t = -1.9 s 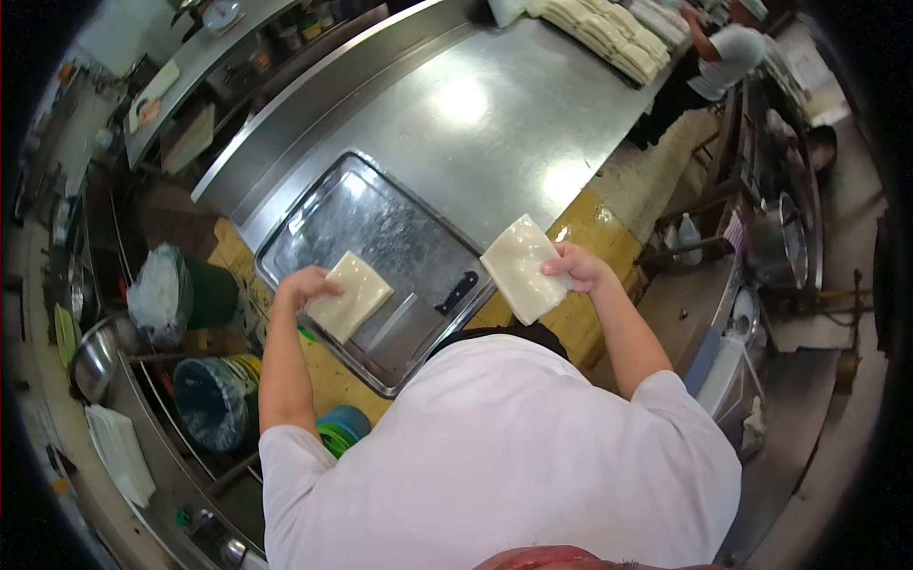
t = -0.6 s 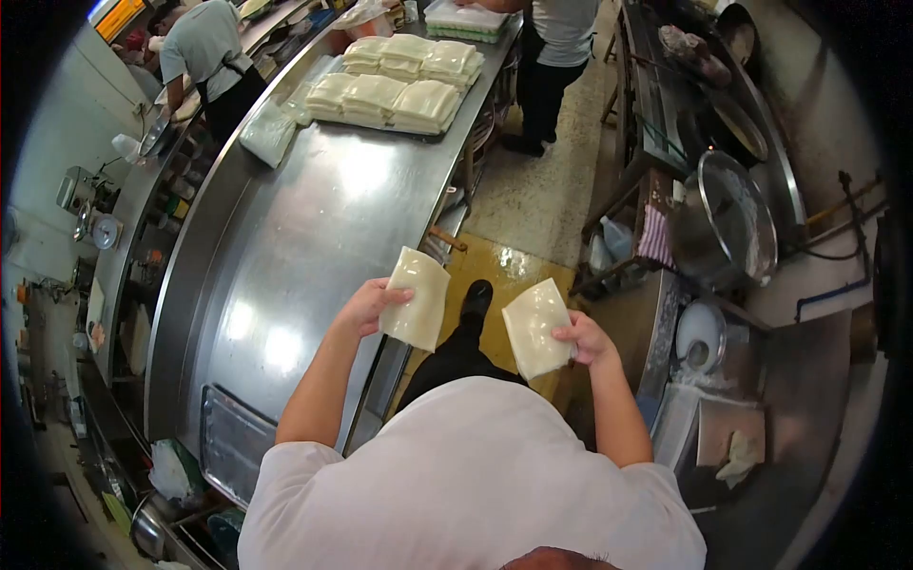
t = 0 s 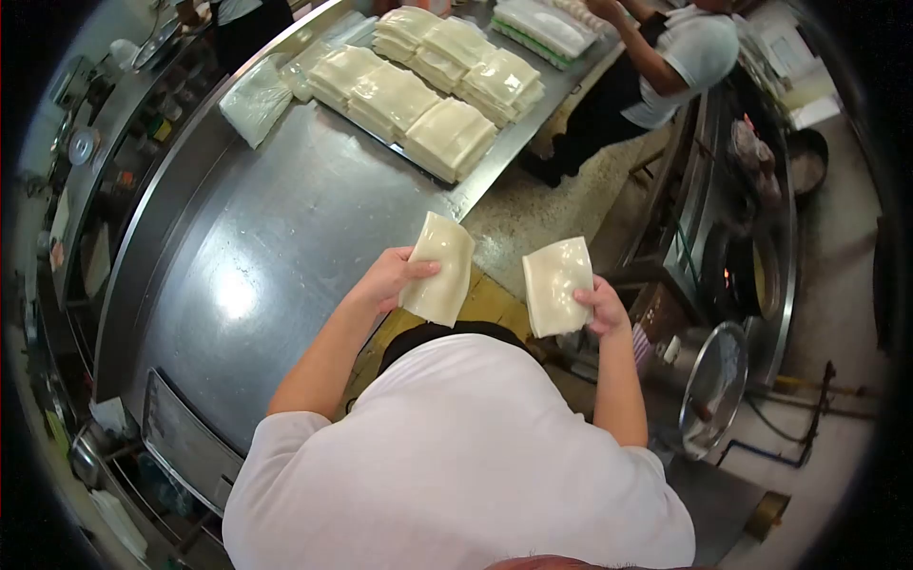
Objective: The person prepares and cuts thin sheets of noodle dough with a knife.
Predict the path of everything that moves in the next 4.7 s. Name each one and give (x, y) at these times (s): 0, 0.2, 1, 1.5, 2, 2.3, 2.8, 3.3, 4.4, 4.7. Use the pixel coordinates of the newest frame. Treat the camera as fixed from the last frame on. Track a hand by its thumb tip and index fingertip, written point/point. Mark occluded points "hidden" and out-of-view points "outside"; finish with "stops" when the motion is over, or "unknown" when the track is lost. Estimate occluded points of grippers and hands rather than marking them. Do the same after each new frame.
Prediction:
folded noodle sheet stack: (439, 269) (422, 246) (437, 210) (474, 135) (448, 128) stops
folded noodle sheet stack: (559, 286) (563, 211) (505, 70) stops
left hand: (438, 266)/(444, 259) (421, 244)/(425, 238) (431, 202)/(425, 202) (468, 118)/(463, 119) (445, 126)/(431, 132) (449, 136)/(434, 142) (443, 204)/(424, 203) (385, 445)/(380, 442) (377, 539)/(380, 536) (381, 560)/(382, 557)
right hand: (577, 293)/(564, 276) (583, 211)/(568, 198) (519, 57)/(506, 57) (500, 96)/(489, 122) (459, 107)/(451, 110) (461, 110)/(449, 102) (487, 126)/(479, 108) (367, 371)/(347, 362) (245, 463)/(249, 462) (276, 493)/(279, 496)

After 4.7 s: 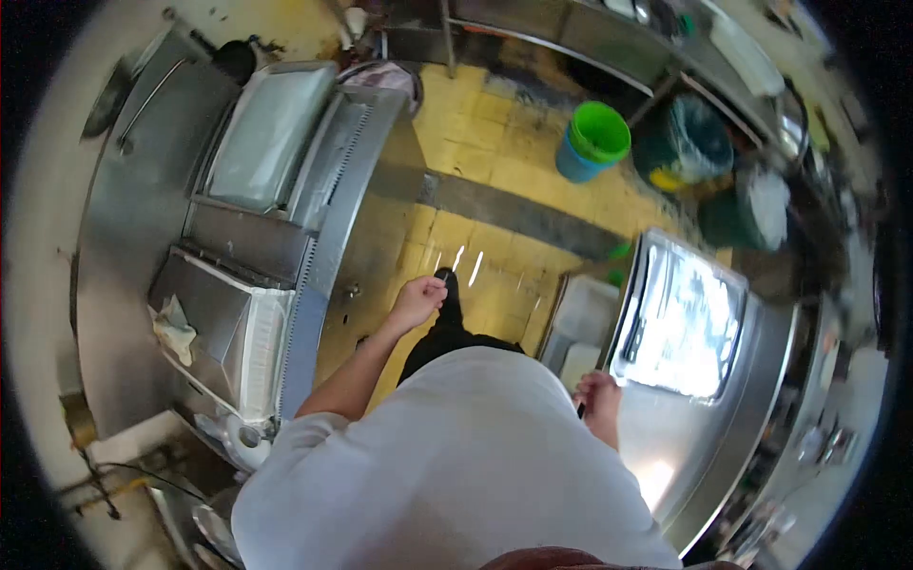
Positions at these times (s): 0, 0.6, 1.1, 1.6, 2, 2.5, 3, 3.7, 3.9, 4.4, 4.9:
metal ladle with wooden handle: hidden hidden hidden hidden hidden hidden hidden (245, 552) (245, 545) (256, 547) (238, 532)
left hand: (443, 292)/(443, 286) (274, 183)/(276, 186) (285, 227)/(269, 228) (367, 332)/(358, 351) (410, 412)/(408, 421) (469, 427)/(475, 426) (467, 455)/(475, 452) (436, 534)/(441, 530) (400, 551)/(403, 547) (275, 569)/outside (267, 561)/(270, 562)
right hand: (594, 378)/(591, 374) (466, 180)/(465, 178) (288, 138)/(289, 138) (298, 145)/(302, 138) (287, 195)/(283, 177) (192, 391)/(181, 382) outside (216, 548)/(214, 548) (220, 540)/(218, 539) (237, 547)/(237, 543) (204, 532)/(206, 529)

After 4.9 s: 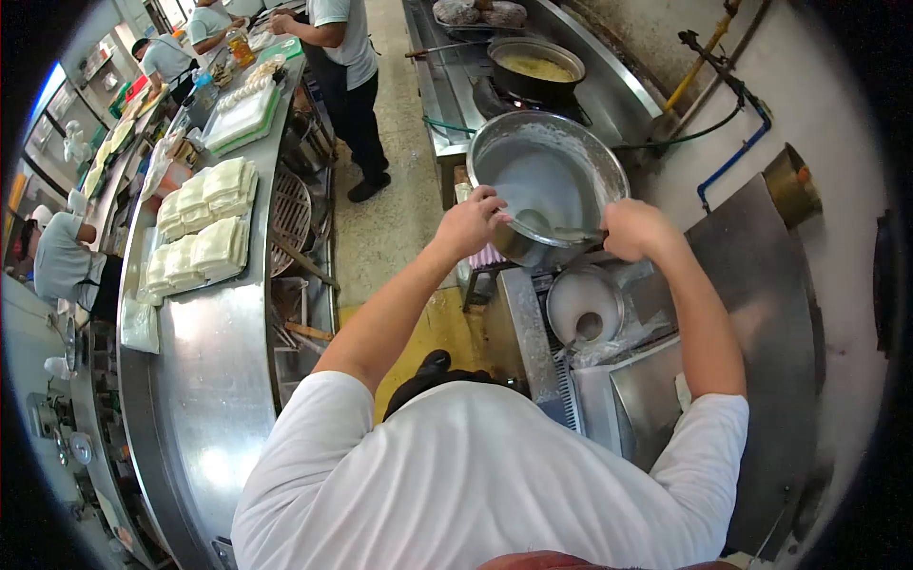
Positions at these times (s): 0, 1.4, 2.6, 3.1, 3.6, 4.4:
metal ladle with wooden handle: (566, 234) (544, 199) (557, 221) (577, 212) (522, 219) (522, 219)
left hand: (508, 218)/(503, 207) (504, 216)/(503, 203) (503, 217)/(502, 205) (506, 217)/(504, 205) (505, 213)/(509, 202) (497, 387)/(505, 371)
right hand: (623, 240)/(618, 237) (576, 246)/(579, 247) (606, 237)/(613, 235) (636, 241)/(650, 225) (538, 457)/(546, 454) (643, 540)/(642, 541)

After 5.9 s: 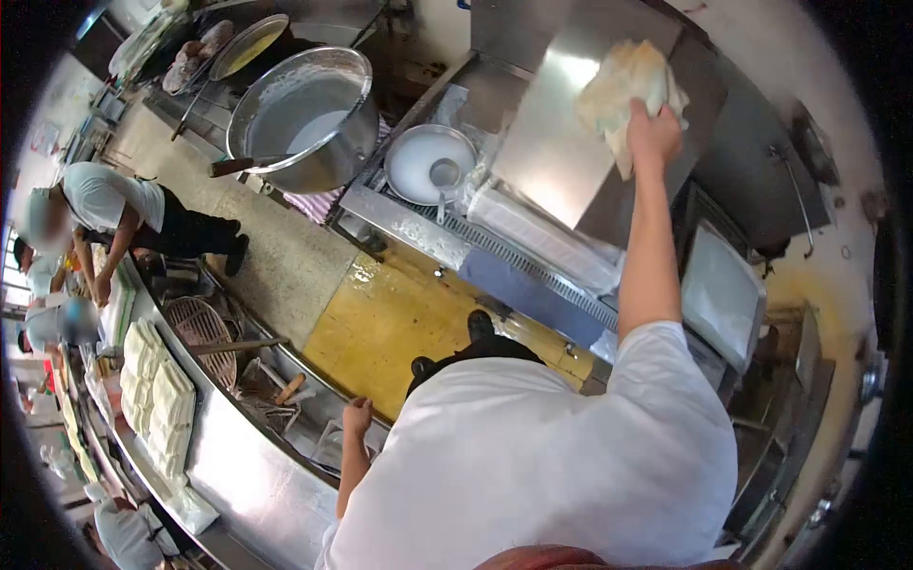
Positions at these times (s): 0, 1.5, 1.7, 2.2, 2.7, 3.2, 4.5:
steel steamer lid: (606, 128) (212, 425) (231, 442) (239, 457) (238, 458) (238, 458) hidden
stained cream rag: (631, 100) (199, 456) (216, 470) (216, 477) (217, 475) (217, 475) hidden
left hand: (368, 401)/(365, 400) (318, 503)/(315, 500) (336, 514)/(334, 513) (351, 513)/(350, 512) (296, 502)/(294, 499) (327, 469)/(324, 461) (510, 286)/(485, 276)
right hand: (635, 99)/(649, 106) (198, 446)/(192, 434) (212, 462)/(207, 452) (213, 476)/(209, 465) (206, 341)/(202, 326) (498, 387)/(498, 381) (684, 409)/(705, 402)

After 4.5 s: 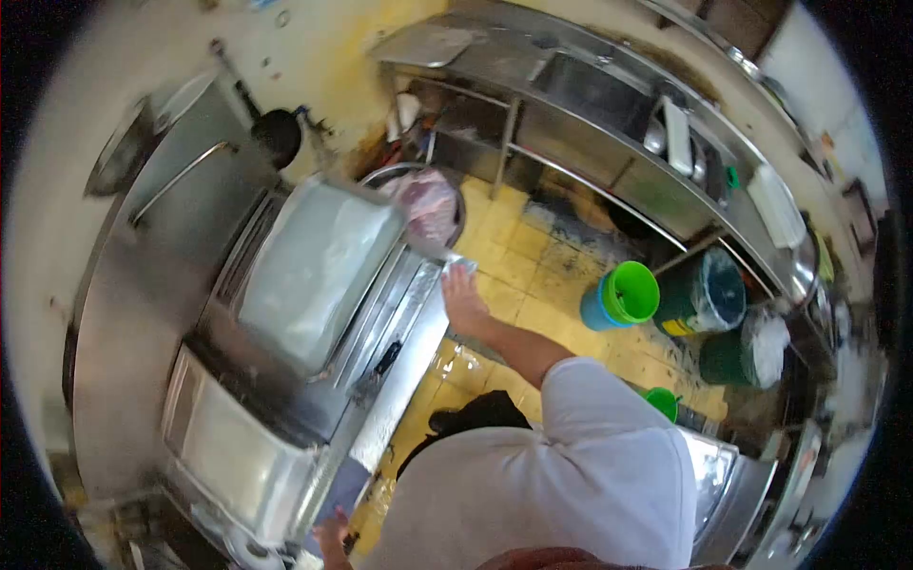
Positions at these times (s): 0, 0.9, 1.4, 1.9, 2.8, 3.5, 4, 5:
white steaming cloth with noodle sheet: (235, 449) (235, 449) (235, 449) (235, 449) (235, 449) (255, 446) (231, 481) outside
left hand: (334, 508)/(333, 518) (336, 459)/(327, 458) (338, 460)/(327, 453) (341, 504)/(325, 518) (246, 534)/(252, 536) (178, 464)/(180, 464) (176, 523)/(176, 525) unknown
right hand: (455, 307)/(447, 273) (448, 297)/(440, 271) (448, 297)/(439, 269) (449, 303)/(439, 270) (257, 367)/(261, 358) (204, 370)/(206, 365) (185, 401)/(182, 399) unknown

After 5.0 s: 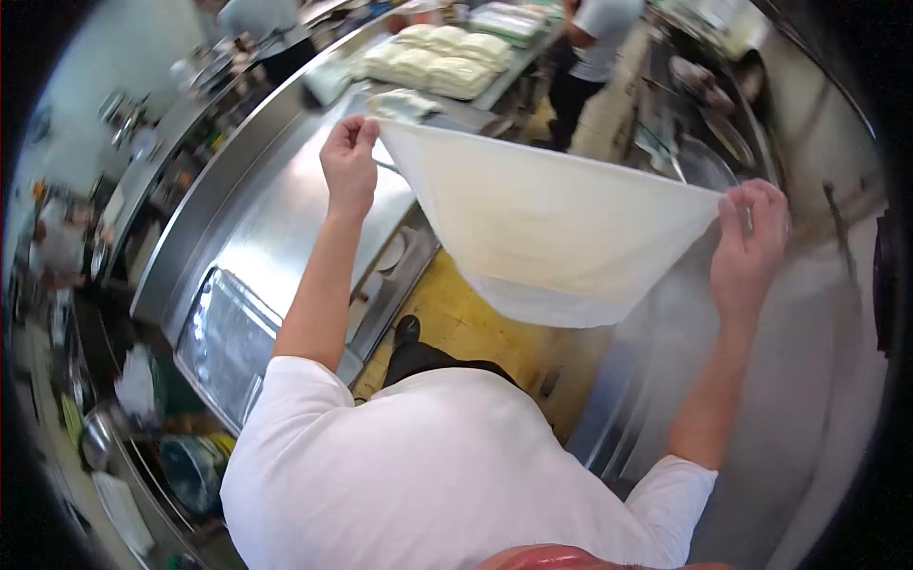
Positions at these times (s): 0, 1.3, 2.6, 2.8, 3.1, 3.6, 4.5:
white steaming cloth with noodle sheet: (542, 228) (263, 196) (312, 234) stops
left hand: (372, 121)/(373, 120) (170, 237)/(169, 236) (244, 232)/(244, 231) (251, 230)/(248, 227) (265, 225)/(258, 218) (267, 224)/(255, 219) (243, 259)/(240, 257)
right hand: (729, 200)/(735, 200) (308, 82)/(307, 83) (292, 164)/(299, 160) (292, 154)/(295, 154) (283, 167)/(289, 168) (286, 199)/(285, 187) (322, 158)/(322, 159)

